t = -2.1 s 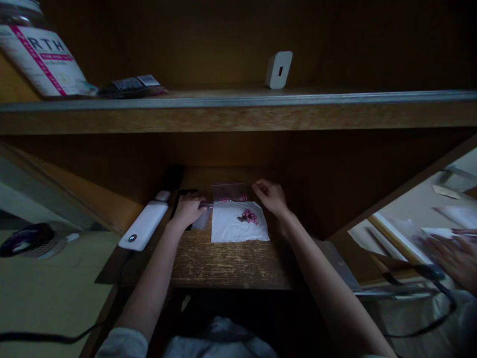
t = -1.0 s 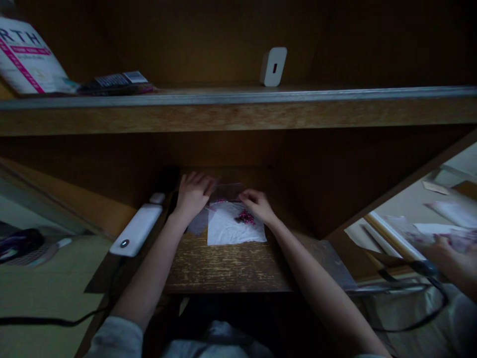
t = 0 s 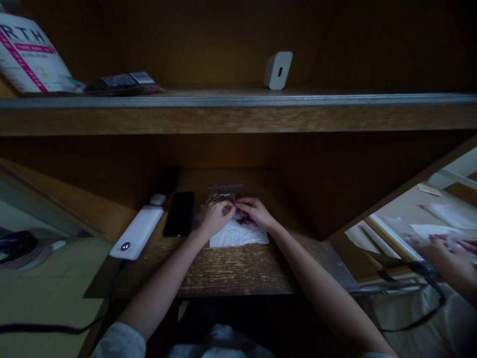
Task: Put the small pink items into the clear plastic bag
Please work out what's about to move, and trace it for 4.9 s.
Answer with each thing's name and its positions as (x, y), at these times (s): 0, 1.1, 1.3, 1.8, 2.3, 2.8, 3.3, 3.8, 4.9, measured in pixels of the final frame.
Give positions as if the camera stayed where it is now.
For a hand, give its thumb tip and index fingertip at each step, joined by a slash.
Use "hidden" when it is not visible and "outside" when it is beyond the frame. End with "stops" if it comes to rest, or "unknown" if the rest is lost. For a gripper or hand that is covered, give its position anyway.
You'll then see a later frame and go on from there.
clear plastic zip bag: (219, 210) (228, 209) stops
left hand: (233, 208)/(234, 209) (244, 222)/(233, 189) (244, 224)/(235, 192) (241, 220)/(236, 201) (240, 216)/(230, 199) (242, 218)/(230, 202) stops
right hand: (236, 205)/(235, 211) (236, 207)/(234, 204) (234, 211)/(229, 205) (234, 211)/(230, 210) (250, 210)/(247, 209) (248, 212)/(244, 213) (245, 206)/(244, 207) (249, 209)/(247, 209) (245, 208)/(244, 209)

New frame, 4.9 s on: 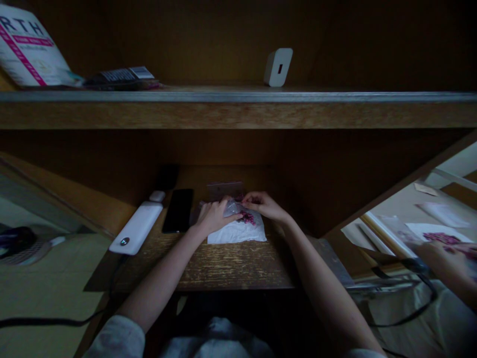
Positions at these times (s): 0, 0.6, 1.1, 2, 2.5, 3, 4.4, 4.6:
right hand: (244, 205)/(243, 206) (247, 209)/(245, 210) (245, 215)/(243, 215) (245, 208)/(244, 207) (244, 205)/(242, 205) (247, 212)/(243, 213) (242, 207)/(241, 206) (240, 209)/(238, 208)

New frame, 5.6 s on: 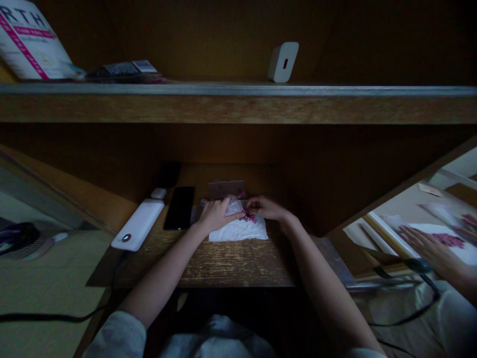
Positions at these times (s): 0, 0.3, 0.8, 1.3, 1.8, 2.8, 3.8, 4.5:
right hand: (248, 211)/(246, 212) (249, 212)/(246, 212) (248, 206)/(246, 206) (249, 204)/(245, 203) (250, 201)/(249, 201) (241, 206)/(239, 204) (250, 220)/(247, 215) (248, 214)/(247, 215)

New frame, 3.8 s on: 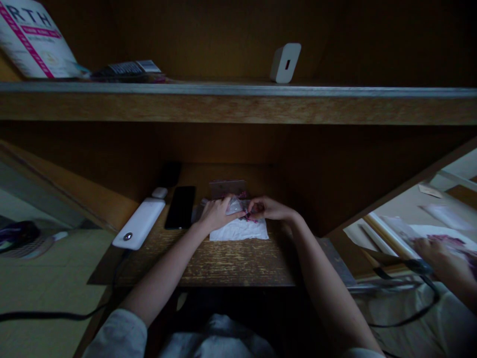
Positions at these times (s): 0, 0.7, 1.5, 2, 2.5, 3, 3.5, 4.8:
clear plastic zip bag: (231, 206) (231, 206) (231, 205) (230, 202) (233, 208) (233, 208) (232, 216) (228, 201)
left hand: (243, 213)/(234, 198) (243, 213)/(234, 197) (243, 213)/(234, 197) (243, 212)/(232, 193) (231, 193)/(229, 203) (230, 192)/(229, 203) (235, 199)/(234, 205) (223, 186)/(223, 188)
right hand: (250, 220)/(247, 214) (249, 214)/(247, 214) (243, 204)/(241, 201) (241, 207)/(240, 206) (244, 200)/(241, 193) (244, 199)/(240, 190) (242, 202)/(238, 190) (236, 204)/(236, 187)

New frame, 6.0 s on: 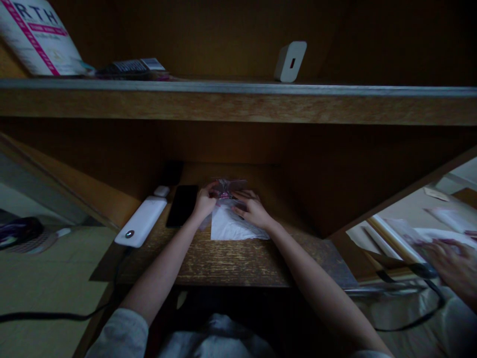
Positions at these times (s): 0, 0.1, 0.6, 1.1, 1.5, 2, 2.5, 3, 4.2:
clear plastic zip bag: hidden hidden (203, 220) (203, 220) (203, 220) (203, 220) (203, 220) (204, 214) (228, 206)
left hand: (215, 198)/(221, 184) (216, 197)/(221, 184) (216, 190)/(216, 186) (223, 209)/(214, 197) (219, 209)/(211, 194) (215, 206)/(212, 201) (207, 201)/(208, 202) (208, 194)/(208, 198) (235, 205)/(237, 198)
right hand: (233, 208)/(229, 193) (232, 209)/(229, 193) (240, 200)/(237, 191) (250, 191)/(249, 187) (249, 192)/(250, 189) (253, 200)/(246, 191) (257, 201)/(248, 194) (253, 200)/(245, 196) (238, 208)/(231, 208)

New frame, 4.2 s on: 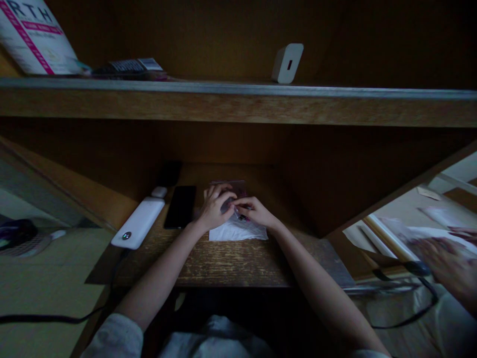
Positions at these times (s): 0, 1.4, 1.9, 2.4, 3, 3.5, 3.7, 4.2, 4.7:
left hand: (233, 206)/(235, 199) (240, 217)/(234, 199) (241, 218)/(234, 202) (242, 219)/(234, 204) (241, 220)/(233, 205) (237, 213)/(230, 196) (238, 215)/(231, 198) (240, 220)/(235, 203) (238, 216)/(229, 202)
right hand: (236, 209)/(229, 208) (243, 205)/(239, 202) (245, 212)/(243, 212) (245, 207)/(244, 209) (242, 208)/(240, 209) (234, 215)/(232, 213) (235, 215)/(231, 211) (238, 209)/(236, 208) (239, 201)/(238, 202)

